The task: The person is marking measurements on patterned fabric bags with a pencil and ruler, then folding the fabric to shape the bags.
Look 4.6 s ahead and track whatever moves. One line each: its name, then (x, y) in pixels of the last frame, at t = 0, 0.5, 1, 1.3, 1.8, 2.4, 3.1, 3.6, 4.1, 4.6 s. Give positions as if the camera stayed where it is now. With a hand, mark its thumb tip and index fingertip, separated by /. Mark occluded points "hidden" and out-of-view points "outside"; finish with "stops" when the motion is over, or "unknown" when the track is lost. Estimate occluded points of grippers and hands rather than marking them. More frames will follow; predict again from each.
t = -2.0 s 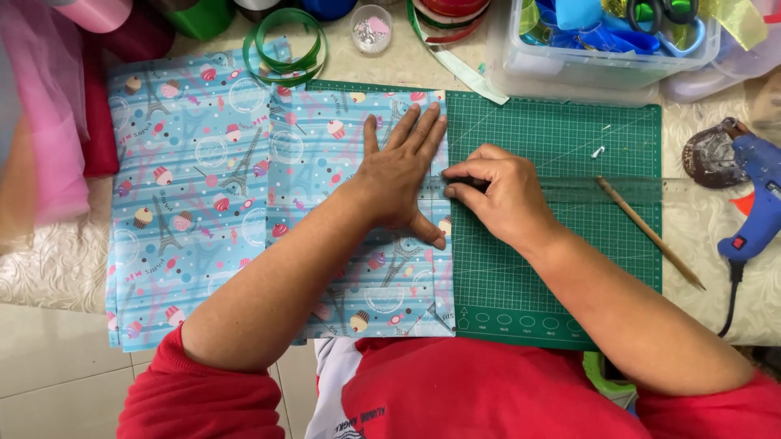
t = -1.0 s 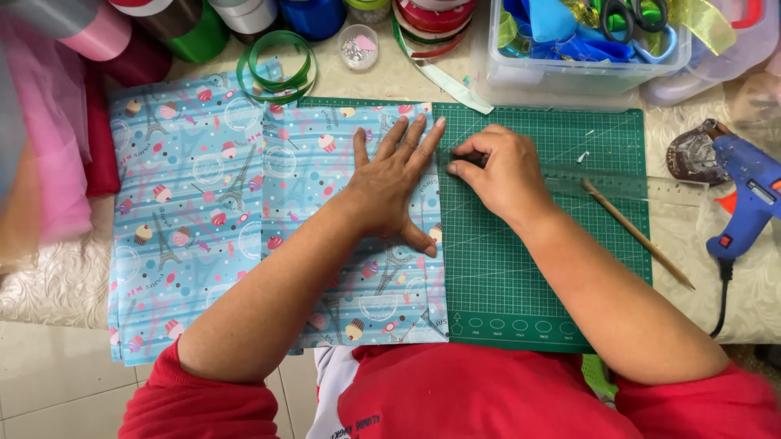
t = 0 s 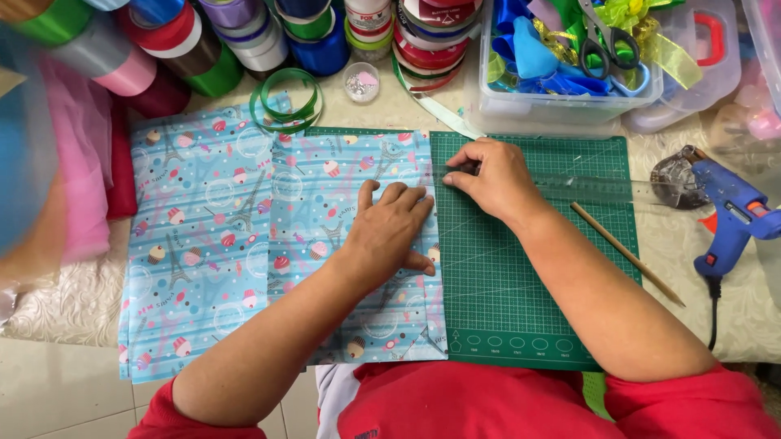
blue patterned fabric bag: (356, 248) (355, 248) (356, 247) (357, 234) (361, 217) stops
clear plastic ruler: (566, 188) (542, 184) (532, 209) (565, 218) (570, 225) (568, 256) (575, 259) (605, 258) (606, 266) (609, 274)
left hand: (434, 274)/(428, 202) (433, 275)/(427, 203) (436, 273)/(428, 198) (438, 251)/(426, 171) (443, 248)/(430, 162) (443, 251)/(429, 161) (445, 257)/(430, 162) (436, 252)/(431, 236) (452, 276)/(439, 246) (444, 287)/(439, 243)
right hand: (451, 179)/(448, 165) (441, 140)/(444, 129) (439, 130)/(447, 120) (466, 165)/(464, 145) (454, 193)/(447, 182) (465, 226)/(458, 210) (460, 226)/(458, 207) (474, 245)/(472, 234) (474, 266)/(471, 252) (487, 285)/(481, 271)

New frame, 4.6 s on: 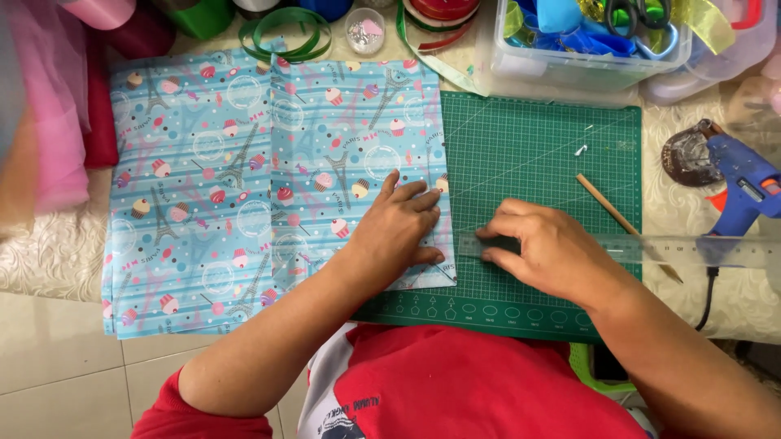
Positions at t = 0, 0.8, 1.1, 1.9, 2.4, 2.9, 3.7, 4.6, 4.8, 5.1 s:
clear plastic ruler: (616, 249) (666, 263) (621, 223) (585, 187) stops
wooden pencil stick: (628, 227) (628, 227) (628, 227) (581, 231) (517, 255) (514, 249) (523, 272) (525, 276) (524, 242) (516, 199)
left hand: (443, 257)/(440, 212) (435, 259)/(441, 230) (443, 276)/(451, 267) (461, 286)/(453, 270) (468, 299)/(452, 272) (471, 324)/(448, 278) (434, 274)/(436, 255) (440, 269)/(444, 220) (448, 270)/(445, 253) (461, 277)/(455, 253)
right hand: (488, 256)/(483, 241) (494, 269)/(490, 254) (485, 171)/(490, 130) (534, 215)/(534, 205) (471, 253)/(460, 254) (465, 234)/(469, 243) (471, 261)/(491, 276) (473, 277)/(477, 280) (479, 232)/(470, 232) (467, 191)/(466, 195)

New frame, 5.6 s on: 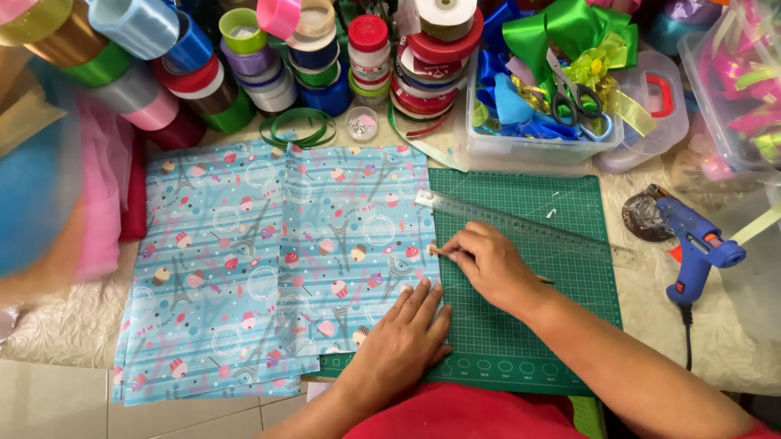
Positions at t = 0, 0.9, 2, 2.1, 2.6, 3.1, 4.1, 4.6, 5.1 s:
blue patterned fabric bag: (362, 246) (353, 262) (347, 264) (346, 267) (345, 265) (346, 266) (358, 171) (381, 261) (388, 261)
wooden pencil stick: (493, 266) (481, 257) (481, 341) (486, 346) (557, 315) (570, 324) (571, 306) (572, 303) (553, 303)
left hand: (448, 344)/(449, 309) (417, 363)/(412, 367) (406, 368)/(415, 362) (421, 405)/(413, 365) (418, 326)/(414, 332) (416, 323)/(427, 332) (267, 145)/(238, 102) (327, 193)/(295, 171) (430, 242)/(424, 197)
right hand: (454, 253)/(445, 254) (439, 246)/(434, 247) (437, 338)/(435, 348) (439, 346)/(444, 354) (508, 317)/(506, 310) (524, 299)/(524, 287) (523, 300)/(520, 289) (525, 296)/(523, 285) (464, 281)/(477, 251)

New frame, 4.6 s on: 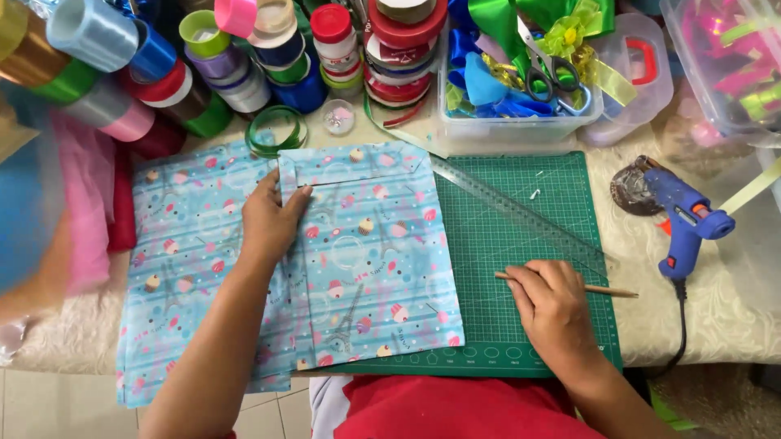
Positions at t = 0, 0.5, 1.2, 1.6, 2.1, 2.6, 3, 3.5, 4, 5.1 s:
blue patterned fabric bag: (369, 254) (372, 254) (357, 264) stops
wooden pencil stick: (565, 284) (545, 285) (545, 285) (545, 285) (545, 285) (545, 285) (540, 285) (478, 255) (474, 196) (495, 301)
left hand: (306, 189)/(275, 169) (413, 231)/(406, 186) (421, 208)/(422, 161) (412, 214)/(403, 171) (428, 247)/(413, 169) (424, 281)/(407, 169) (430, 279)/(405, 171) (428, 279)/(403, 171) (428, 278)/(404, 171) (437, 263)/(405, 171)
right hand: (511, 281)/(508, 270) (447, 269)/(461, 238) (418, 290)/(416, 249) (392, 310)/(409, 251) (414, 313)/(410, 269) (457, 350)/(429, 332) (492, 288)/(490, 275) (427, 256)/(427, 255) (427, 189)/(427, 190) (445, 309)/(444, 310)

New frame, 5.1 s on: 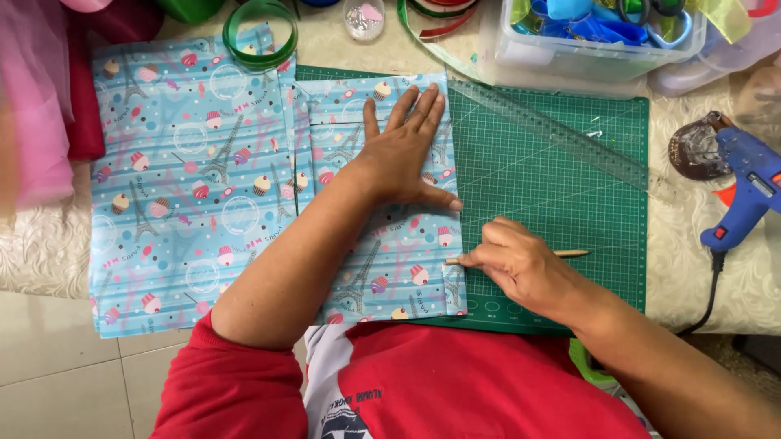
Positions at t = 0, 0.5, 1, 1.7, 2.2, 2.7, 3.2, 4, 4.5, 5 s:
wooden pencil stick: (516, 257) (515, 291) (515, 307) (511, 157) (504, 132) (494, 135) (491, 124) (478, 114) (500, 137) (510, 132)
left hand: (469, 212)/(441, 99) (452, 226)/(441, 98) (452, 226)/(441, 98) (442, 208)/(444, 90) (448, 212)/(437, 81) (449, 211)/(436, 77) (445, 209)/(435, 77) (448, 208)/(430, 78) (451, 213)/(439, 115) (454, 133)/(441, 71)
right hand: (472, 263)/(469, 264) (471, 299)/(463, 305) (467, 321)/(466, 325) (465, 151)/(461, 153) (461, 115)/(456, 121) (460, 105)/(455, 110) (462, 87)/(456, 97) (447, 76)/(441, 81) (467, 107)/(463, 102) (483, 103)/(480, 99)

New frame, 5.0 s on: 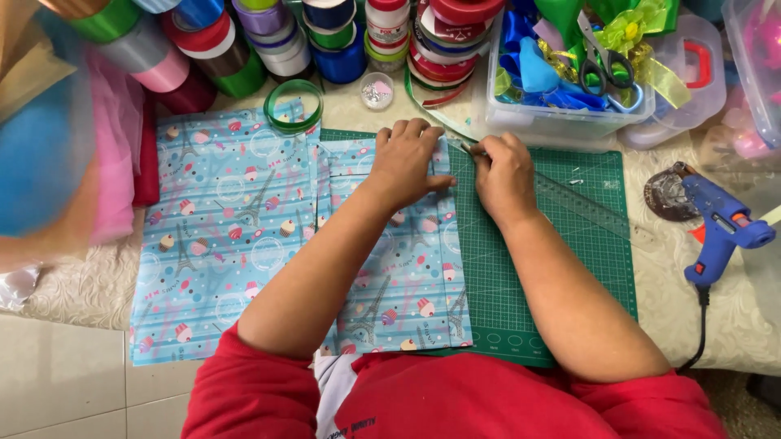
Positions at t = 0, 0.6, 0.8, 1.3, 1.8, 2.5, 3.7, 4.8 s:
blue patterned fabric bag: (393, 243) (387, 247) (392, 246) (390, 246) (388, 245) (388, 243) (458, 199) (382, 261)
clear plastic ruler: (563, 193) (563, 193) (563, 193) (563, 193) (563, 193) (563, 193) (563, 193) (512, 183)
wooden pencil stick: (500, 180) (498, 175) (490, 185) (482, 173) (488, 179) (509, 315) (603, 257) (603, 257)
left hand: (452, 182)/(440, 132) (446, 187)/(437, 154) (449, 189)/(441, 156) (449, 201)/(439, 159) (440, 234)/(432, 128) (440, 196)/(424, 149) (334, 70)/(333, 65) (446, 321)/(446, 205)
right hand: (476, 156)/(474, 154) (471, 147)/(469, 144) (451, 158)/(451, 159) (452, 147)/(449, 144) (450, 158)/(447, 160) (460, 318)/(469, 323) (566, 272)/(565, 253) (573, 209)/(570, 196)

